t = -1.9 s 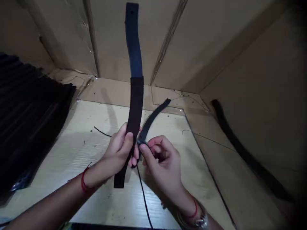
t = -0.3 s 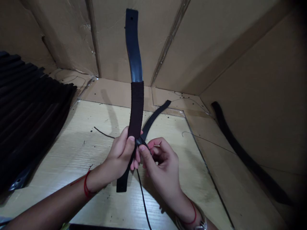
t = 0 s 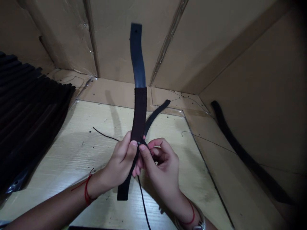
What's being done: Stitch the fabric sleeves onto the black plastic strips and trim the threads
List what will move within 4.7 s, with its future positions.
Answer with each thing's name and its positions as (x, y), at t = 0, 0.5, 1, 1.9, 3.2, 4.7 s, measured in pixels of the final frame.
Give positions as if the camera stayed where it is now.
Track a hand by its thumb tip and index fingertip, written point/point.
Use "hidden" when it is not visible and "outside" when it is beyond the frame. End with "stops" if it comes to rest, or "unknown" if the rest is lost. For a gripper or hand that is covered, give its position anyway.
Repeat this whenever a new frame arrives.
black strip with dark brown wrapping: (139, 118) (144, 122) (140, 121) (137, 122) (139, 128) (138, 127)
left hand: (137, 139)/(143, 139) (141, 144)/(145, 140) (137, 143)/(142, 134) (137, 144)/(141, 135) (140, 145)/(142, 135) (137, 145)/(141, 136)
right hand: (141, 144)/(148, 148) (143, 144)/(150, 150) (139, 148)/(148, 157) stops

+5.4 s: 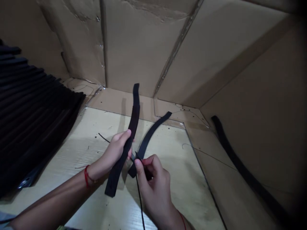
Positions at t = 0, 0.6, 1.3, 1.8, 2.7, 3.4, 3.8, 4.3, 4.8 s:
black strip with dark brown wrapping: (130, 135) (87, 115) (48, 129) (49, 129) hidden hidden hidden hidden hidden
bare black curved plastic strip: (149, 136) (149, 136) (149, 136) (149, 136) (149, 136) (149, 136) (146, 138) (136, 119) (121, 164)
black thread snips: (139, 160) (146, 149) (143, 149) (142, 149) (169, 147) (173, 158) stops
thin dark cord: (139, 192) (139, 192) (139, 192) (139, 192) (140, 195) (150, 207) outside outside (170, 195)
left hand: (132, 128)/(134, 140) (88, 130)/(88, 128) (30, 143)/(31, 133) (30, 146)/(31, 133) (100, 137)/(101, 142) (152, 127)/(149, 126) (166, 129)/(159, 130) (141, 98)/(152, 105) (140, 131)/(133, 135)
right hand: (138, 160)/(141, 167) (144, 147)/(150, 152) (142, 149)/(147, 152) (141, 149)/(147, 153) (172, 144)/(174, 142) (143, 145)/(140, 151) outside/(128, 224) outside (162, 148)/(157, 146)

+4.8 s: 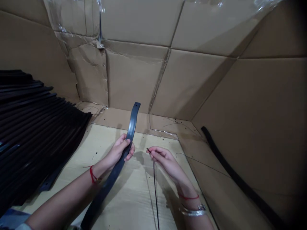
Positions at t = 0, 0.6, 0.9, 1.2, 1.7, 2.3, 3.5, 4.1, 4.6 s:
bare black curved plastic strip: (120, 164) (121, 168) (122, 167) (121, 168) (118, 160) (127, 163) (101, 148) (116, 146) (116, 151)
thin dark cord: (155, 185) (149, 177) (148, 175) (148, 175) (140, 165) (143, 168) (135, 157) (140, 167) (144, 172)
left hand: (132, 138)/(128, 142) (132, 142)/(136, 151) (134, 145)/(136, 152) (135, 147)/(136, 153) (126, 137)/(129, 147) (131, 150)/(137, 154) (113, 126)/(115, 129) (121, 141)/(125, 136) (124, 143)/(128, 140)
right hand: (150, 151)/(147, 151) (137, 143)/(137, 150) (136, 142)/(136, 149) (136, 142)/(135, 148) (128, 140)/(131, 143) (133, 138)/(137, 138) (131, 137)/(145, 144) (126, 138)/(139, 141) (128, 140)/(141, 141)

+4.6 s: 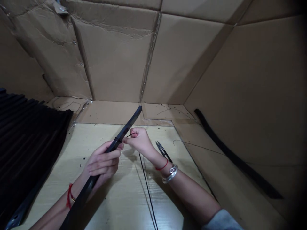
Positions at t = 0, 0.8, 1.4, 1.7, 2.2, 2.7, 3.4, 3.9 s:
bare black curved plastic strip: (106, 157) (136, 186) (119, 178) (104, 165) (102, 164) (104, 164) (110, 162) (104, 157)
thin dark cord: (145, 179) (167, 182) (152, 180) (153, 176) (148, 178) (142, 179) (141, 179) (140, 184)
left hand: (116, 145)/(119, 142) (142, 171)/(146, 182) (133, 149)/(134, 156) (117, 134)/(117, 139) (115, 135)/(116, 139) (114, 137)/(118, 139) (115, 133)/(123, 153) (108, 133)/(119, 149)
right hand: (121, 138)/(136, 137) (147, 126)/(162, 122) (133, 142)/(154, 149) (124, 142)/(136, 133) (122, 138)/(136, 147) (114, 140)/(129, 150) (117, 136)/(124, 141) (116, 140)/(120, 144)

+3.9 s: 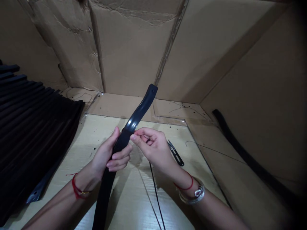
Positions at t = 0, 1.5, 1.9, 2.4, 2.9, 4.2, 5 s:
bare black curved plastic strip: (117, 152) (121, 156) (121, 153) (124, 154) (122, 157) (123, 138) (127, 134)
left hand: (121, 127)/(134, 146) (123, 132)/(119, 162) (124, 127)/(119, 156) (126, 130)/(129, 156) (126, 131)/(130, 138) (130, 135)/(125, 132) (128, 136)/(130, 139)
right hand: (130, 135)/(133, 140) (130, 137)/(132, 144) (132, 137)/(132, 148) (137, 132)/(134, 142) (132, 133)/(135, 135) (131, 129)/(138, 133) (131, 130)/(137, 136)

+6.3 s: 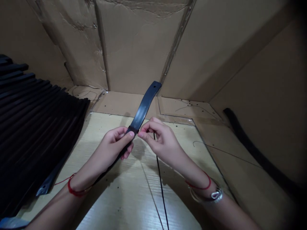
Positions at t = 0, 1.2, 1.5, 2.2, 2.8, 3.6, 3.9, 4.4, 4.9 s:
bare black curved plastic strip: (127, 142) (126, 148) (126, 149) (131, 144) (131, 152) (133, 158) (131, 154) (131, 148) (133, 153)
thin dark cord: (161, 182) (162, 191) (158, 189) (161, 192) (157, 187) (156, 191) (164, 191) (166, 195) (160, 189)
left hand: (136, 131)/(135, 139) (136, 131)/(134, 138) (137, 133)/(135, 139) (141, 138)/(139, 134) (136, 134)/(140, 147) (134, 140)/(144, 164) (135, 131)/(140, 152) (141, 134)/(137, 148) (136, 136)/(144, 152)
right hand: (137, 131)/(140, 135) (143, 132)/(139, 137) (143, 132)/(139, 139) (141, 128)/(137, 136) (143, 133)/(133, 129) (144, 134)/(128, 133) (141, 134)/(138, 146) (145, 133)/(143, 148) (142, 134)/(133, 136)

